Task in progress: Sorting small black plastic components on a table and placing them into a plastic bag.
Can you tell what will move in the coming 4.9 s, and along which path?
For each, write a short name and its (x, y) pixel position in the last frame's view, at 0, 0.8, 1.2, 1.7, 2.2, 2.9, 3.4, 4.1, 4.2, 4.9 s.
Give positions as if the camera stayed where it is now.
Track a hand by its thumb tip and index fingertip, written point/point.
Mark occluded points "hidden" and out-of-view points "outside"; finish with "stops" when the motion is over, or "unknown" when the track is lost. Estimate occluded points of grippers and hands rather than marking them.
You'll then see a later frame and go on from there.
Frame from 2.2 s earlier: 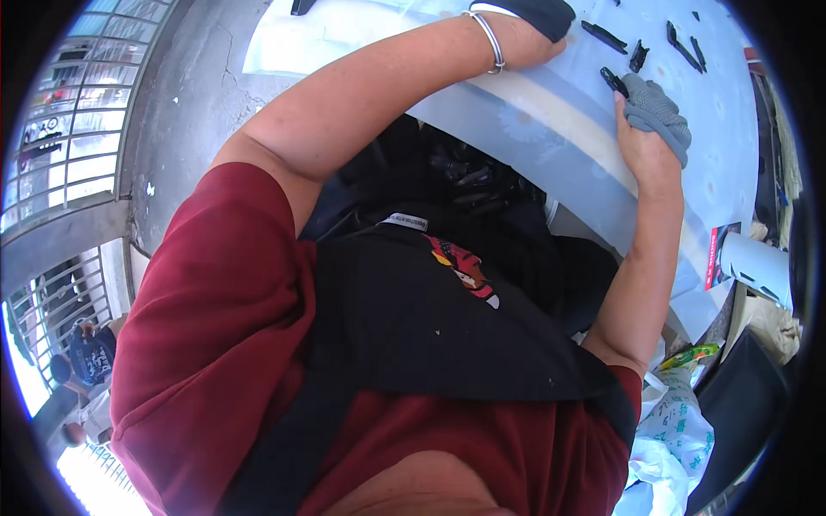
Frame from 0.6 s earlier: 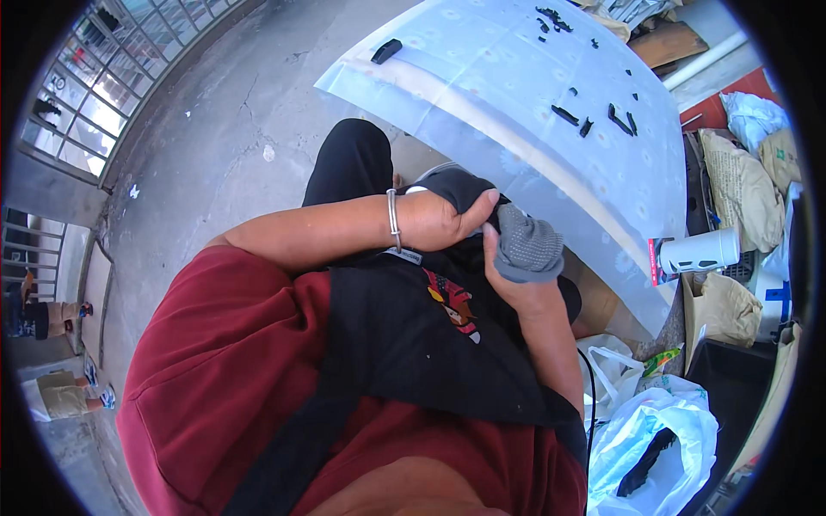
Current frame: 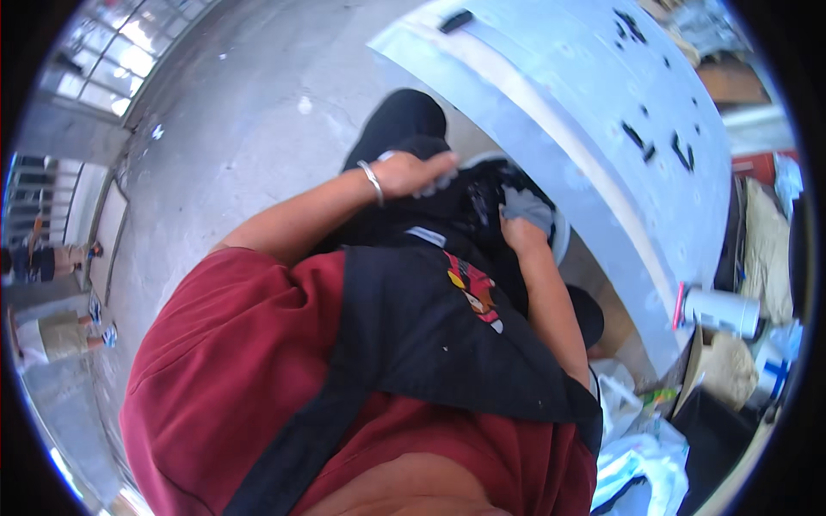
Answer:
long black plastic piece: (649, 154) (649, 154) (649, 154) (649, 154) (649, 154) (649, 154) (649, 154) (649, 154) (649, 154) (624, 171)
long black plastic piece: (679, 151) (679, 151) (679, 151) (679, 151) (679, 151) (676, 156) (654, 146) (654, 146) (654, 146) (629, 154)
few small black plastic clips: hidden hidden hidden hidden (623, 51) (623, 51) (628, 55) (620, 77) (619, 81) (605, 116)
left hand: (455, 157)/(449, 179) (494, 146)/(483, 151) (506, 154)/(497, 142) (512, 163)/(500, 197) (548, 136)/(547, 101) (621, 48)/(610, 21) (643, 68)/(632, 46) (646, 75)/(631, 77) (644, 89)/(630, 93) (579, 111)/(583, 112)
right hand: (505, 207)/(512, 197) (429, 85)/(441, 72) (375, 93)/(393, 81) (488, 184)/(494, 185) (528, 257)/(531, 241) (682, 178)/(687, 175) (694, 132)/(701, 141) (624, 74)/(626, 77) (624, 92)/(623, 91) (637, 170)/(641, 164)

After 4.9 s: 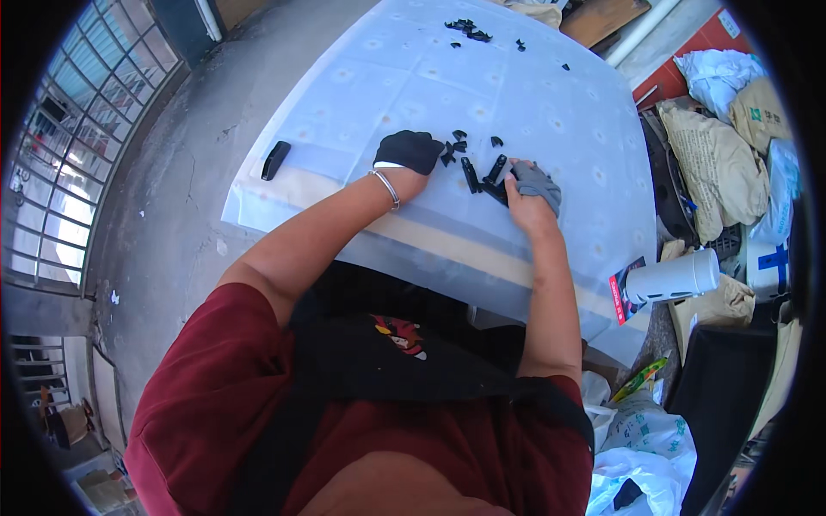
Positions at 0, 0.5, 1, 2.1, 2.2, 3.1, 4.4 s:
long black plastic piece: (496, 192) (491, 197) (484, 221) (450, 272) (459, 277) hidden hidden
long black plastic piece: hidden (523, 193) (523, 193) (523, 193) (523, 193) (521, 193) (451, 260)
small black plastic clip: hidden hidden (426, 225) (441, 247) (439, 249) hidden hidden
small black plastic clip: hidden (452, 168) (452, 168) (452, 168) (452, 168) (452, 168) (437, 251)
left hand: (427, 157)/(434, 154) (429, 186)/(427, 178) (424, 217)/(420, 217) (438, 248)/(437, 252) (439, 238)/(437, 254) (443, 193)/(436, 176) (444, 267)/(443, 237)
right hand: (515, 176)/(519, 164) (490, 205)/(500, 202) (495, 218)/(492, 203) (444, 276)/(455, 259) (455, 280)/(464, 260) (511, 214)/(520, 208) (448, 273)/(451, 247)

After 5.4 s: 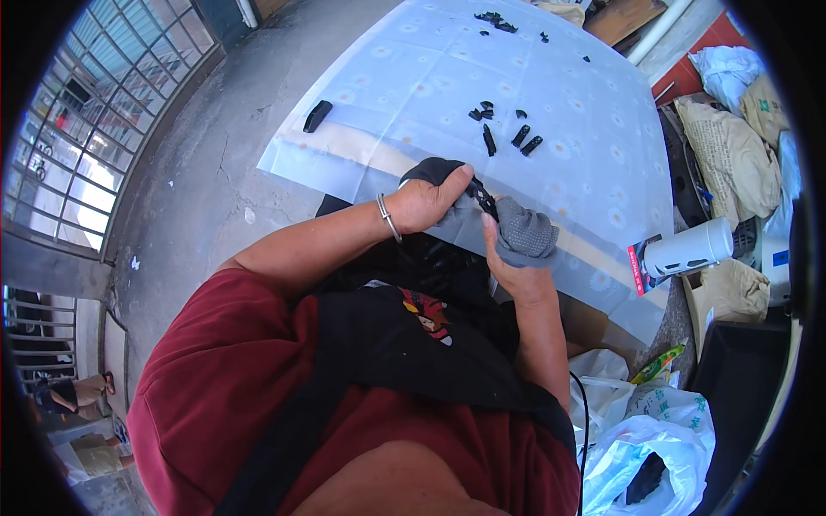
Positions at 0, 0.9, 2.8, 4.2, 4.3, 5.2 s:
long black plastic piece: (489, 139) (486, 136) (479, 190) hidden hidden hidden
long black plastic piece: (530, 146) (530, 146) (530, 146) (491, 190) (489, 190) hidden
left hand: (469, 165)/(467, 191) (469, 122)/(467, 115) (477, 172)/(473, 188) (479, 185)/(477, 190) (476, 175)/(477, 185) (480, 125)/(471, 114)
right hand: (487, 216)/(498, 202) (486, 169)/(496, 159) (478, 195)/(488, 181) (482, 196)/(493, 184) (481, 202)/(493, 187) (499, 169)/(510, 170)

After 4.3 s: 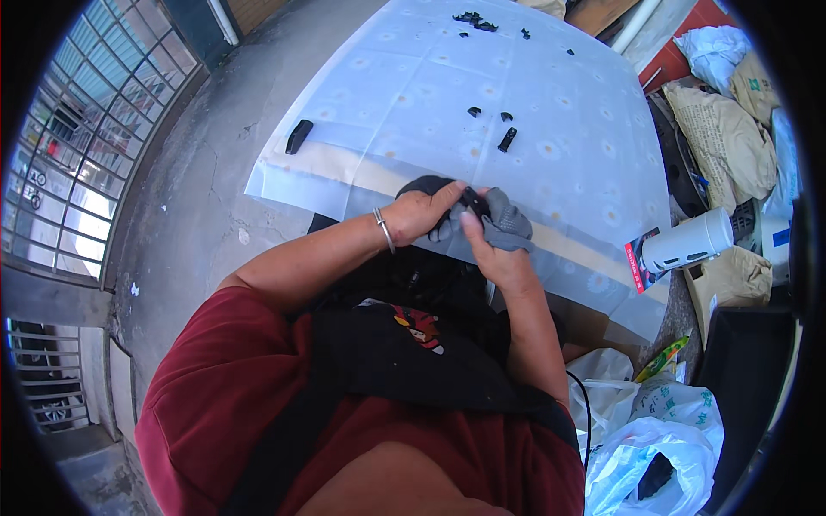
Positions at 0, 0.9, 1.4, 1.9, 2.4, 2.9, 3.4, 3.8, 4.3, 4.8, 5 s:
long black plastic piece: (507, 139) (507, 139) (503, 152) (493, 219) (508, 297) (517, 314) (545, 332) (526, 326) hidden hidden hidden
small black plastic clip: (474, 112) (474, 112) hidden hidden hidden hidden (529, 311) (526, 322) hidden hidden hidden
left hand: (461, 186)/(464, 195) (463, 133)/(453, 121) (447, 119)/(456, 110) (466, 199)/(472, 191) (507, 228)/(513, 228) (494, 270)/(516, 249) (515, 262)/(496, 271) (517, 277)/(498, 278) (433, 256)/(416, 240) (422, 296)/(416, 279) (412, 295)/(409, 279)
right hand: (468, 214)/(479, 197) (485, 177)/(497, 176) (498, 164)/(508, 157) (469, 227)/(480, 197) (511, 278)/(520, 275) (490, 313)/(499, 284) (523, 314)/(534, 295) (506, 306)/(521, 293) (557, 338)/(581, 322) (623, 456)/(631, 450) (637, 429)/(639, 424)

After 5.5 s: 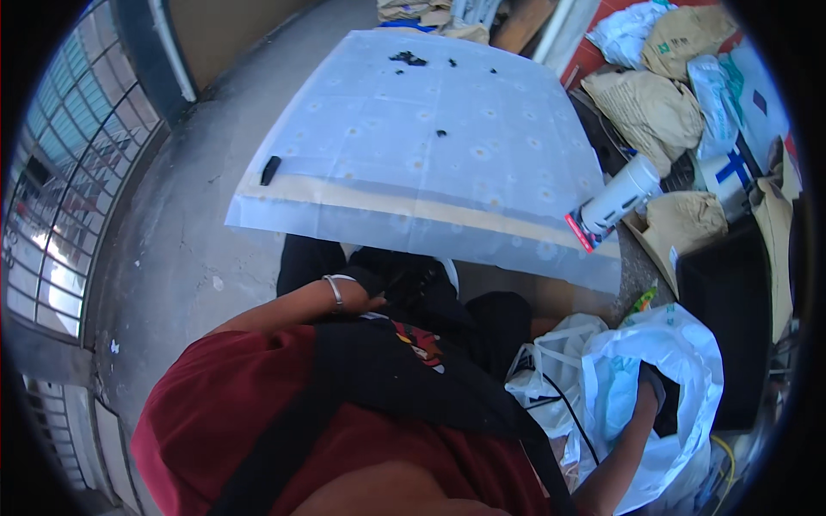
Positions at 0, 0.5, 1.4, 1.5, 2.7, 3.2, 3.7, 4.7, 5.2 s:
handful of long black plastic pieces: hidden hidden (525, 193) (521, 181) (456, 146) stops
pile of small black plastic clips: (408, 58) (408, 58) (408, 58) (408, 58) (408, 58) (408, 58) (408, 58) (429, 67) (416, 85)
left hand: (382, 303)/(374, 296) (370, 300)/(369, 290) (390, 283)/(388, 279) (388, 276)/(387, 276) (378, 125)/(376, 118) (394, 126)/(393, 121) (372, 116)/(367, 118) (434, 68)/(426, 60) (417, 99)/(417, 91)
right hand: (643, 358)/(653, 348) (654, 375)/(668, 364) (534, 182)/(537, 176) (526, 166)/(528, 161) (451, 77)/(460, 70) (421, 89)/(424, 81) (493, 102)/(502, 95) (441, 67)/(444, 59) (423, 95)/(421, 86)

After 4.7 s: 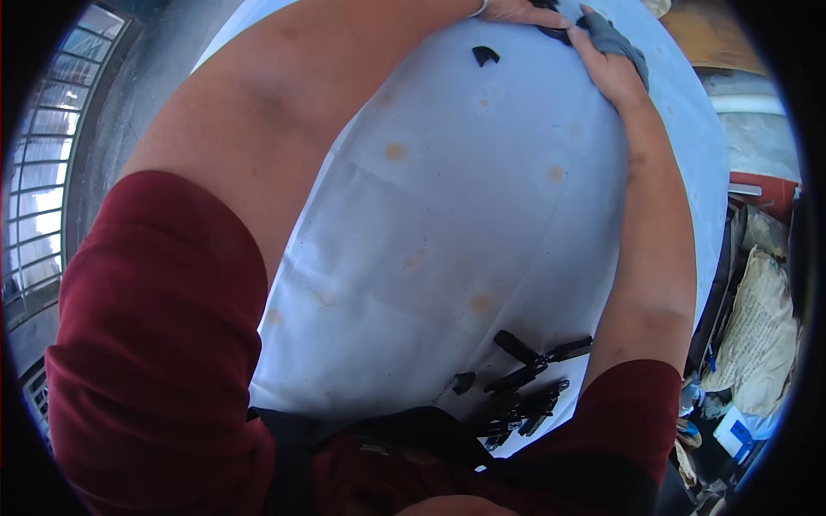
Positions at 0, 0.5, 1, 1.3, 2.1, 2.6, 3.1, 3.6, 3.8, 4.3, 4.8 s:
pile of small black plastic clips: (555, 23) (517, 136) (411, 439) (379, 473) stops
long black plastic piece: hidden hidden hidden (520, 385) (456, 413) (447, 434) (420, 455) (378, 472) (383, 469) (383, 489) (368, 474)
left hand: (567, 33)/outside (501, 151)/(509, 111) (425, 421)/(422, 365) (340, 426)/(322, 389) (344, 394)/(346, 378) (327, 400)/(317, 372) (356, 440)/(365, 425) (371, 469)/(386, 447) (370, 457)/(380, 430) (362, 478)/(365, 456) (359, 472)/(351, 453)
right hand: (578, 31)/(587, 10) (522, 134)/(527, 91) (441, 370)/(442, 328) (542, 396)/(566, 373) (462, 418)/(479, 396) (460, 435)/(465, 418) (440, 452)/(434, 446) (375, 472)/(385, 459) (372, 481)/(386, 471) (394, 495)/(401, 484) (367, 473)/(380, 455)

